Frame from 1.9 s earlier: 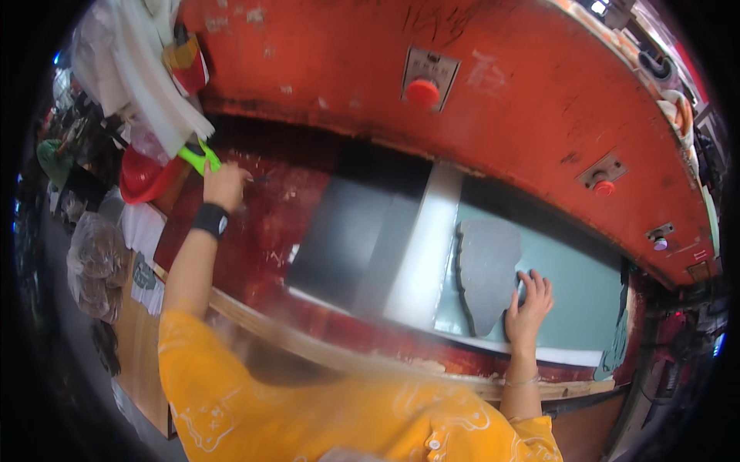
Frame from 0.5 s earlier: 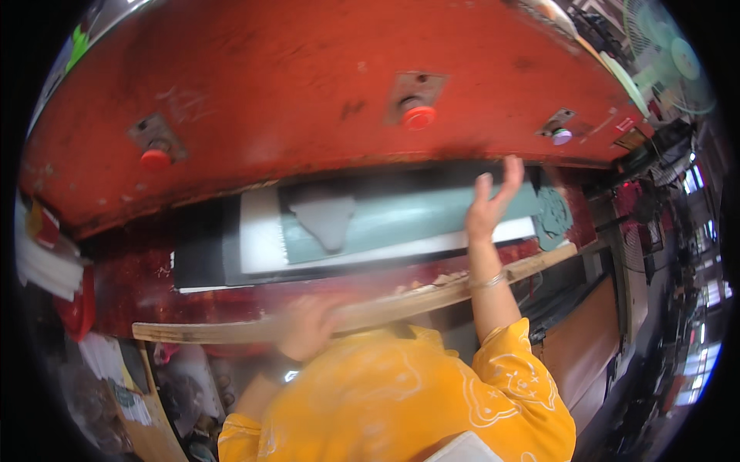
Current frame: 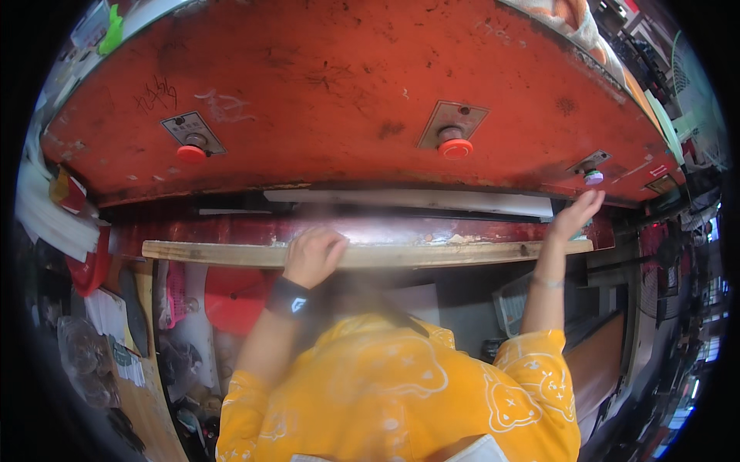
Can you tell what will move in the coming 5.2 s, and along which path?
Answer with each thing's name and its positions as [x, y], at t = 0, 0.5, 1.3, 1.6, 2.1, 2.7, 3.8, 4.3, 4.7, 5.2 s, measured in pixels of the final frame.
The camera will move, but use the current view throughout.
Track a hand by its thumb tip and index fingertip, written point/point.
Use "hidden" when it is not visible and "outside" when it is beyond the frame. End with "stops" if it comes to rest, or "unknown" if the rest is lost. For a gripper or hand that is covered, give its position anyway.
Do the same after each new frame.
grey metal cutting die: hidden hidden [346, 235] [348, 250] [440, 258] [423, 237] hidden hidden [415, 233] [415, 233]
large grey-green sheet: [427, 257] [427, 257] [427, 257] [427, 257] [427, 257] [427, 257] [427, 257] [427, 257] [456, 251] [458, 272]
red sliding press table with wooden edge: [370, 239] [368, 237] [366, 337] [368, 355] [368, 355] [368, 355] [399, 247] [402, 256] [421, 341] [421, 341]
white cutting board: [289, 196] [289, 196] [289, 196] [289, 196] [289, 196] [289, 196] [289, 196] [289, 196] [291, 220] [291, 246]
left hand: [341, 244]/[337, 244] [344, 238]/[339, 238] [309, 270]/[289, 235] [318, 308]/[304, 270] [317, 317]/[327, 293] [312, 298]/[325, 277] [393, 254]/[389, 255] [390, 268]/[385, 270] [322, 299]/[310, 257] [313, 323]/[294, 294]
right hand: [593, 191]/[600, 189] [428, 265]/[429, 238] [330, 277]/[342, 228] [337, 308]/[345, 264] [438, 294]/[444, 246] [404, 281]/[411, 250] [444, 269]/[446, 252] [446, 284]/[444, 262] [494, 291]/[511, 253] [496, 319]/[518, 282]

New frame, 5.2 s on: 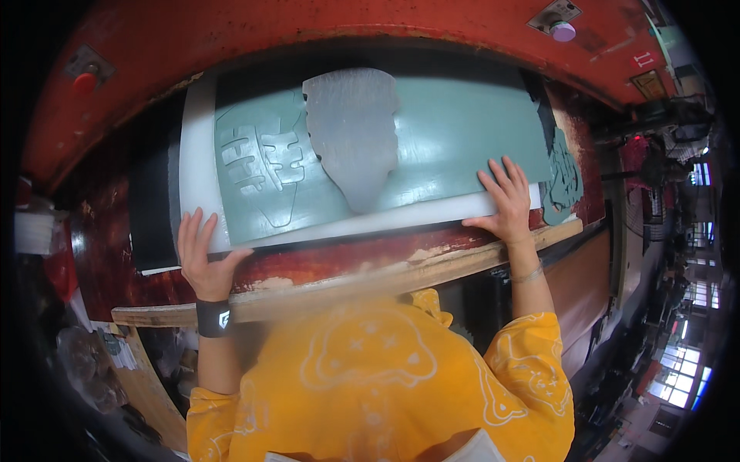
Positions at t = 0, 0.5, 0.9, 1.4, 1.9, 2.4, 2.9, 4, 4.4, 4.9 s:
grey metal cutting die: [351, 133] [351, 133] [358, 108] [357, 108] [405, 104] [437, 102] [434, 104] hidden hidden [401, 194]
large grey-green sheet: [387, 150] [393, 146] [367, 241] stops
red sliding press table with wooden edge: [358, 256] [358, 256] [358, 256] [358, 256] [358, 256] [358, 256] [358, 256] [235, 254] [216, 262] [224, 327]
white cutting board: [199, 162] [202, 161] [202, 301] stops
left hand: [245, 246]/[214, 216] [243, 241]/[213, 212] [303, 161]/[290, 125] [300, 165]/[290, 129] [280, 165]/[272, 128] [365, 169]/[357, 121] [366, 168]/[359, 124] [375, 243]/[368, 242] [347, 248]/[341, 248] [364, 305]/[359, 296]
right hand: [461, 218]/[482, 171] [466, 208]/[482, 164] [328, 166]/[349, 100] [325, 159]/[338, 106] [414, 117]/[405, 78] [431, 135]/[437, 96] [428, 143]/[432, 106] [423, 243]/[422, 226] [388, 262]/[392, 236] [405, 219]/[413, 183]

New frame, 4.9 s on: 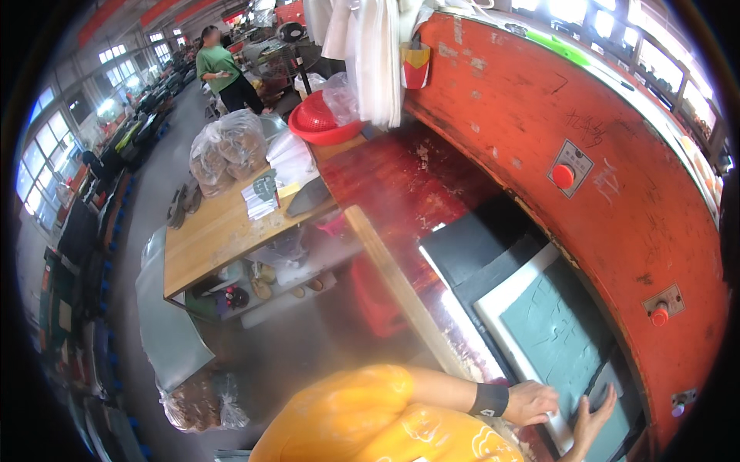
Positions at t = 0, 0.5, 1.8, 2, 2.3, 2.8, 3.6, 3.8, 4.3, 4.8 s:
grey metal cutting die: [604, 388] [583, 401] [607, 451] outside outside [608, 453] outside [611, 450] [606, 450] [602, 454]
red sliding press table with wooden edge: [445, 312] outside stops
left hand: [539, 417]/[547, 409] [526, 410]/[546, 388] [552, 439]/[580, 414] [554, 443]/[580, 412] [553, 450]/[581, 427] [557, 455]/[584, 431] [560, 456]/[585, 433] [562, 455]/[586, 433] [565, 455]/[588, 435] [499, 459]/[506, 458]
right hand: [588, 405]/[614, 387] [556, 414]/[586, 404] outside/[612, 442] unknown

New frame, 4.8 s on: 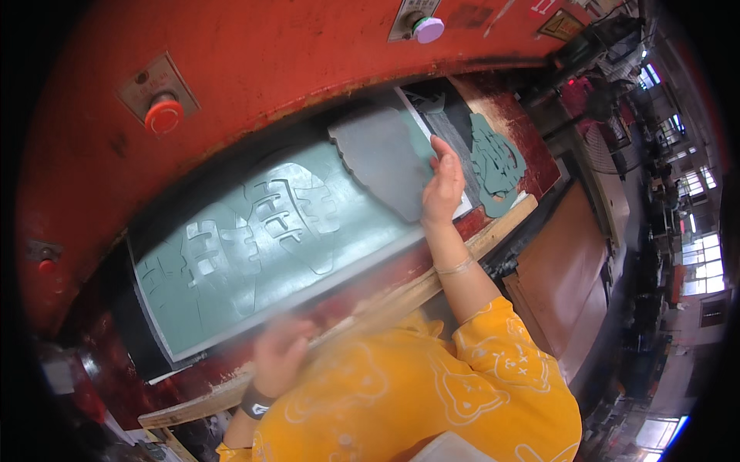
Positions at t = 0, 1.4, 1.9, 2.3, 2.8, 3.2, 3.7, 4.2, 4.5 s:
grey metal cutting die: [384, 158] hidden [429, 246] [457, 289] [505, 279] [530, 249] [527, 243] [534, 255] [534, 255]
large grey-green sheet: [289, 225] [289, 225] [289, 225] [289, 225] [289, 225] [289, 225] [409, 325] [478, 362] [478, 362]
red sliding press table with wooden edge: [347, 298] [340, 259] [379, 318] [406, 363] stops
bunch of grey-green slotted cutouts: hidden hidden hidden hidden hidden hidden hidden [477, 305] [493, 310]
left hand: [308, 336]/[312, 323] [330, 335]/[327, 326] [403, 371]/[398, 369] [446, 378]/[451, 356] [486, 327]/[476, 297] [451, 357]/[431, 341] [475, 357]/[482, 332] [460, 296]/[463, 295] [488, 306]/[488, 293]
right hand: [446, 156]/[434, 140] [415, 295]/[415, 267] [431, 286]/[446, 238] [454, 314]/[463, 273] [523, 284]/[502, 262] [550, 247]/[529, 230] [519, 258]/[527, 234] [515, 307]/[515, 299] [500, 311]/[507, 296]

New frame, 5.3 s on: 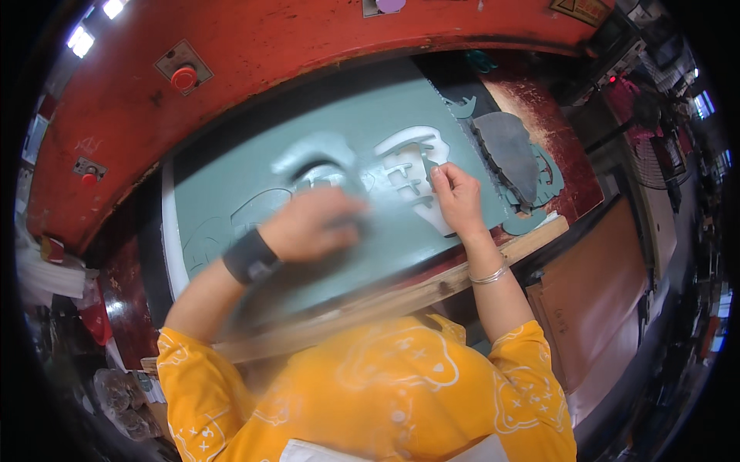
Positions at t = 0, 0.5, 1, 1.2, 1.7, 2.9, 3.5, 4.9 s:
large grey-green sheet: [335, 191] [325, 186] [323, 186] [324, 195] [309, 212] [277, 212] [293, 209] [299, 172]
bunch of grey-green slotted cutouts: [335, 214] [336, 188] [268, 130] [221, 124] [132, 156] [234, 212] [180, 166] [172, 200]
left hand: [347, 238]/[365, 207] [291, 154]/[322, 153] [204, 118]/[236, 96] [152, 101]/[187, 76] [121, 159]/[151, 130] [204, 206]/[238, 191] [125, 176]/[140, 149] [153, 201]/[169, 184]
right hand: [434, 169]/[435, 179] [415, 175]/[419, 178] [369, 182]/[376, 192] [380, 181]/[387, 198] [383, 177]/[391, 195] [232, 218]/[255, 207] [281, 234]/[294, 237] [325, 193]/[338, 202]

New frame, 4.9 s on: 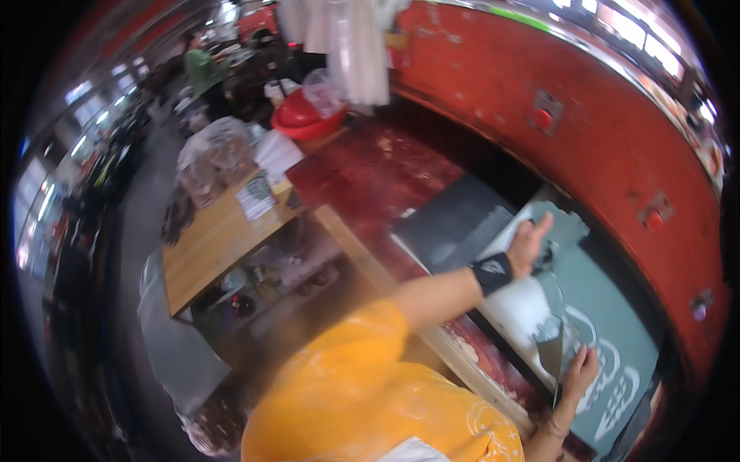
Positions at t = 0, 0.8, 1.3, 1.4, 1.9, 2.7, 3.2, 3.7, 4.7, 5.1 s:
large grey-green sheet: [595, 323] [606, 323] [610, 297] [607, 300] [604, 287] [604, 287] [604, 287] [604, 287] [639, 380] [574, 356]
bunch of grey-green slotted cutouts: [553, 231] [563, 250] [504, 127] [480, 93] [490, 145] [509, 192] [516, 199] [426, 136] [442, 220] [442, 220]
left hand: [548, 211]/[560, 220] [562, 231]/[557, 235] [472, 92]/[488, 97] [459, 66]/[474, 74] [484, 119]/[496, 114] [472, 178]/[504, 187] [506, 152]/[518, 156] [430, 152]/[439, 141] [486, 302]/[487, 272] [430, 299]/[441, 270]
right hand: [583, 348]/[578, 359] [552, 288]/[541, 289] [503, 319]/[509, 322] [503, 330]/[506, 326] [545, 266]/[565, 225] [532, 257]/[517, 233] [535, 238]/[505, 237] [576, 294]/[578, 274] [616, 440]/[628, 421] outside/[603, 453]

